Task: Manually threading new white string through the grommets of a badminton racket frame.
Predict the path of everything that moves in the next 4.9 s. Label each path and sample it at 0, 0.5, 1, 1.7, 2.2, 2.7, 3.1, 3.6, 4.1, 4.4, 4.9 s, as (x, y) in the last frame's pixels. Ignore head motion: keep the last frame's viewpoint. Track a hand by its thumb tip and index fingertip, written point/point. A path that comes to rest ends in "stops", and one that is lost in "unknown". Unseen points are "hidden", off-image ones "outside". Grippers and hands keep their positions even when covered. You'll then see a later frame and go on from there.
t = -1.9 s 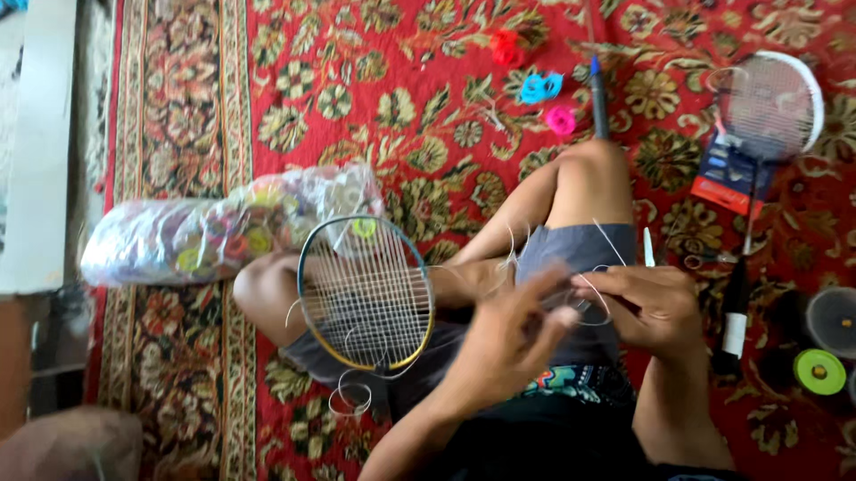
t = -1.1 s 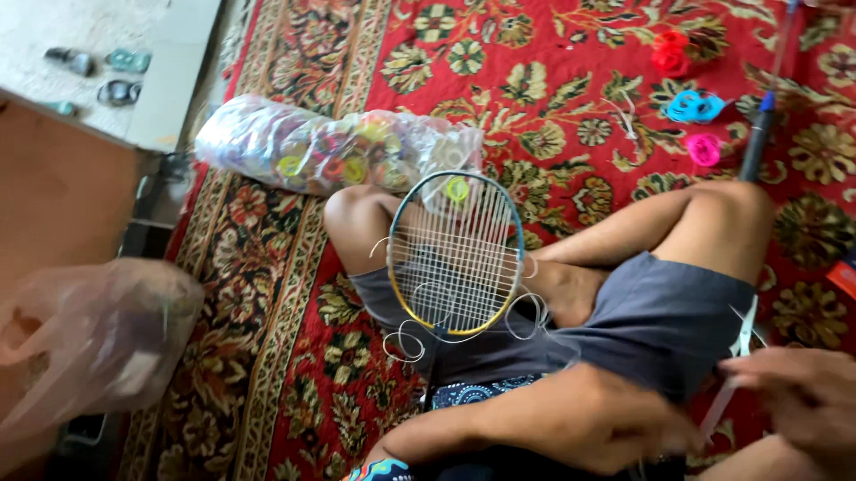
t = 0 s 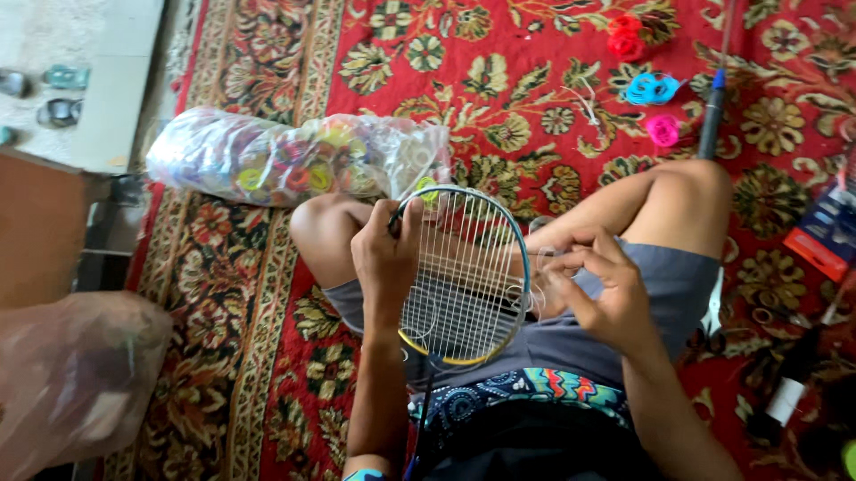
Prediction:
blue and yellow badminton racket: (457, 279) (476, 288) (486, 293) (496, 297) (501, 300) (508, 297) (522, 306) (528, 316) (530, 318) (534, 321) (530, 326)
white racket string: (538, 278) (564, 301) (569, 308) (570, 308) (564, 299) (567, 295) (585, 296) (590, 305) (590, 305) (595, 309) (586, 317)
left hand: (418, 204)/(409, 216) (437, 207)/(431, 223) (452, 215)/(443, 223) (468, 228)/(456, 215) (481, 253)/(493, 230) (483, 243)/(493, 221) (493, 245)/(506, 225) (507, 262)/(518, 243) (501, 269)/(509, 266) (496, 267)/(508, 268) (478, 269)/(496, 275)
right hand: (544, 276)/(544, 267) (575, 303)/(578, 310) (566, 309)/(570, 273) (565, 306)/(562, 281) (560, 290)/(567, 269) (559, 289)/(569, 238) (581, 279)/(591, 213) (588, 267)/(592, 209) (572, 262)/(566, 219) (568, 268)/(563, 224) (552, 264)/(539, 224)

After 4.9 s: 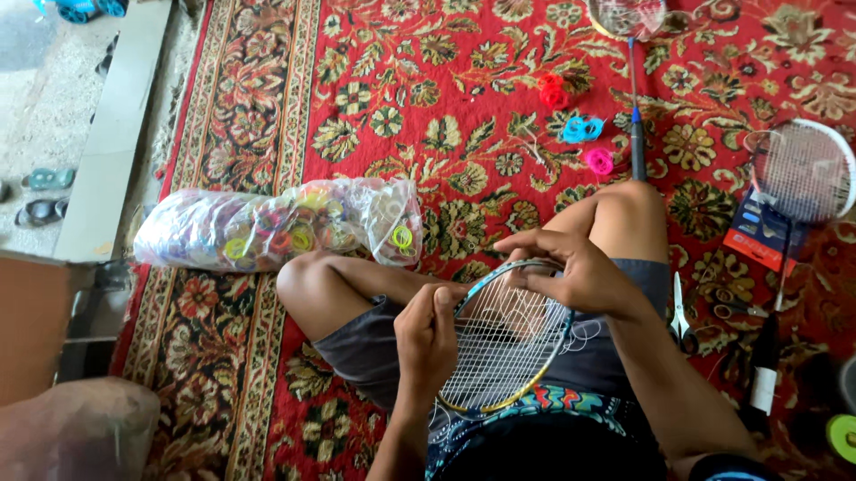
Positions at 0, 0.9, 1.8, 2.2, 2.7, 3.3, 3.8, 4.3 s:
blue and yellow badminton racket: (503, 338) (507, 335) (504, 331) (504, 332) (489, 334) (367, 339) (455, 329) (460, 329)
white racket string: (548, 321) (540, 319) (490, 308) (480, 312) (481, 337) (633, 302) (550, 329) (548, 330)
left hand: (447, 289)/(464, 294) (467, 292)/(473, 283) (446, 304)/(464, 300) (449, 310)/(467, 306) (422, 315)/(462, 317) (301, 261)/(305, 273) (410, 241)/(403, 262) (420, 241)/(409, 260)
right hand: (511, 278)/(496, 246) (488, 284)/(469, 264) (480, 302)/(476, 296) (474, 308)/(475, 309) (467, 359)/(467, 361) (770, 264)/(787, 255) (547, 318)/(547, 321) (549, 326)/(548, 332)

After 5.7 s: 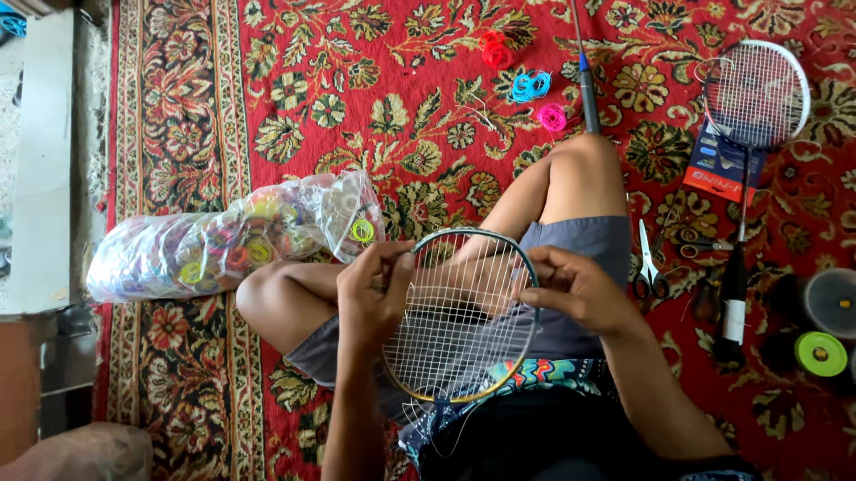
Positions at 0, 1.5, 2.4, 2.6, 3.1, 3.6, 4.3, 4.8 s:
blue and yellow badminton racket: (459, 318) (491, 333) (490, 336) (493, 335) (492, 334) (493, 334) (498, 334) (492, 326)
white racket string: (522, 289) (531, 280) (516, 286) (517, 285) (504, 292) (474, 297) (441, 298) (468, 355)
left hand: (410, 258)/(415, 248) (460, 280)/(461, 270) (421, 281)/(425, 274) (420, 280)/(424, 273) (423, 282)/(425, 278) (463, 290)/(461, 275) (459, 300)/(463, 285) (420, 293)/(427, 287)
right hand: (518, 297)/(511, 263) (529, 271)/(518, 243) (506, 270)/(498, 243) (506, 274)/(493, 244) (488, 280)/(474, 253) (476, 277)/(458, 251) (470, 285)/(447, 247) (470, 371)/(469, 370)

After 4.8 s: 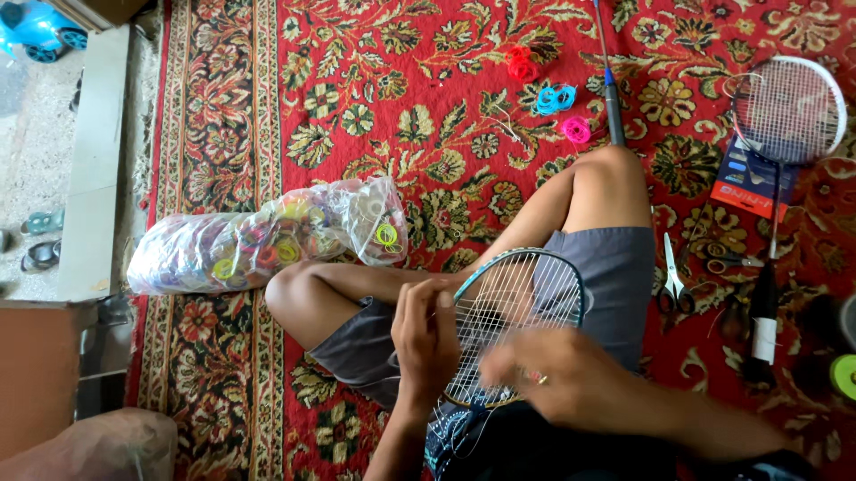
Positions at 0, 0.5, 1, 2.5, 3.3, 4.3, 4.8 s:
blue and yellow badminton racket: (512, 329) (505, 333) (503, 339) (432, 320) (412, 321) (417, 288) (460, 296)
white racket string: (488, 355) (479, 313) (470, 320) (499, 282) (479, 293) (527, 194) (560, 243)
left hand: (443, 294)/(449, 288) (446, 290)/(470, 304) (424, 288)/(474, 310) (397, 238)/(382, 238) (370, 244)/(355, 242) (376, 213)/(365, 221) (433, 213)/(421, 214)
right hand: (490, 371)/(489, 369) (481, 306)/(481, 309) (470, 314)/(469, 299) (506, 291)/(493, 258) (585, 198)/(573, 175) (594, 137)/(594, 113) (564, 218)/(550, 219)

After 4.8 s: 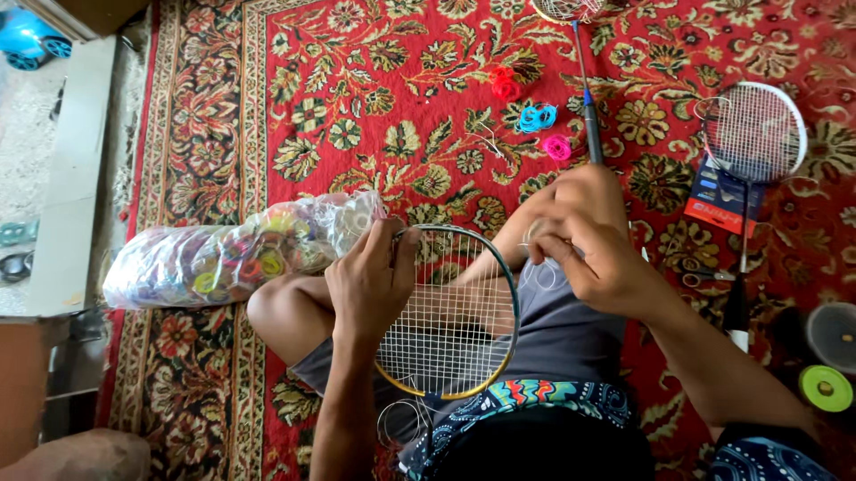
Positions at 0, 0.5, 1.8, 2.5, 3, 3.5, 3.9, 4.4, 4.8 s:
blue and yellow badminton racket: (443, 314) (446, 316) (448, 320) (449, 320) (457, 318) (457, 316) (462, 312) (472, 310) (473, 313)
white racket string: (539, 262) (543, 306) (542, 303) (521, 291) (532, 286) (522, 285) (517, 285) (521, 293) (520, 292)
left hand: (417, 232)/(405, 233) (418, 235)/(407, 232) (423, 238)/(412, 235) (404, 268)/(391, 252) (409, 279)/(411, 255) (413, 269)/(416, 249) (420, 261)/(424, 242) (423, 254)/(432, 236) (434, 258)/(441, 242)
right hand: (543, 238)/(529, 239) (526, 290)/(519, 287) (531, 300)/(527, 286) (517, 292)/(510, 258) (514, 283)/(511, 268) (516, 285)/(512, 252) (516, 281)/(513, 239) (515, 285)/(504, 233) (522, 281)/(511, 233)

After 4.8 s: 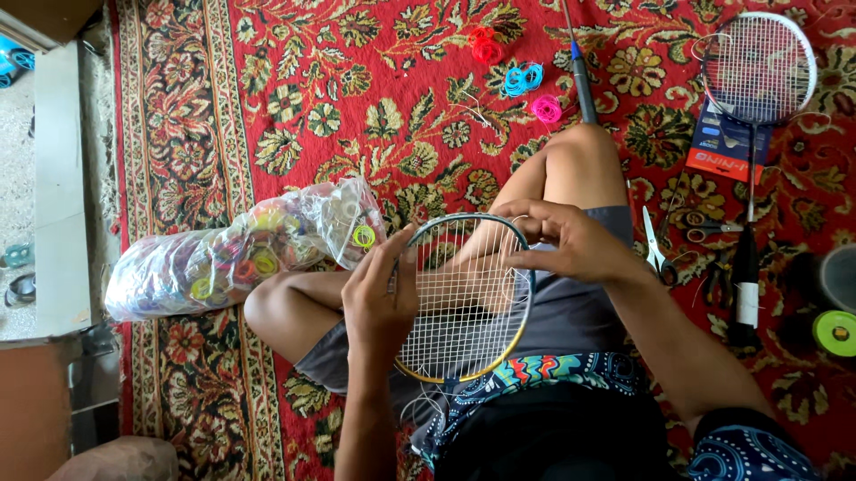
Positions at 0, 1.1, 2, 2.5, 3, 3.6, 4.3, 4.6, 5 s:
blue and yellow badminton racket: (460, 301) (478, 325) (473, 328) (468, 329) (470, 330) (467, 327) (466, 331) (439, 347) (382, 338)
white racket string: (510, 273) (525, 264) (543, 275) (541, 291) (531, 294) (481, 346) (436, 312) (430, 339) (547, 317)
left hand: (412, 249)/(417, 231) (431, 285)/(444, 280) (413, 287)/(423, 320) (410, 286)/(422, 316) (440, 301)/(437, 290) (409, 302)/(417, 284) (429, 314)/(438, 291) (366, 303)/(422, 253) (345, 265)/(343, 274)
right hand: (510, 261)/(494, 211) (503, 263)/(493, 236) (477, 273)/(462, 237) (460, 273)/(441, 248) (446, 282)/(428, 264) (474, 368)/(482, 372) (435, 305)/(432, 303) (429, 352)/(419, 339) (568, 304)/(562, 298)

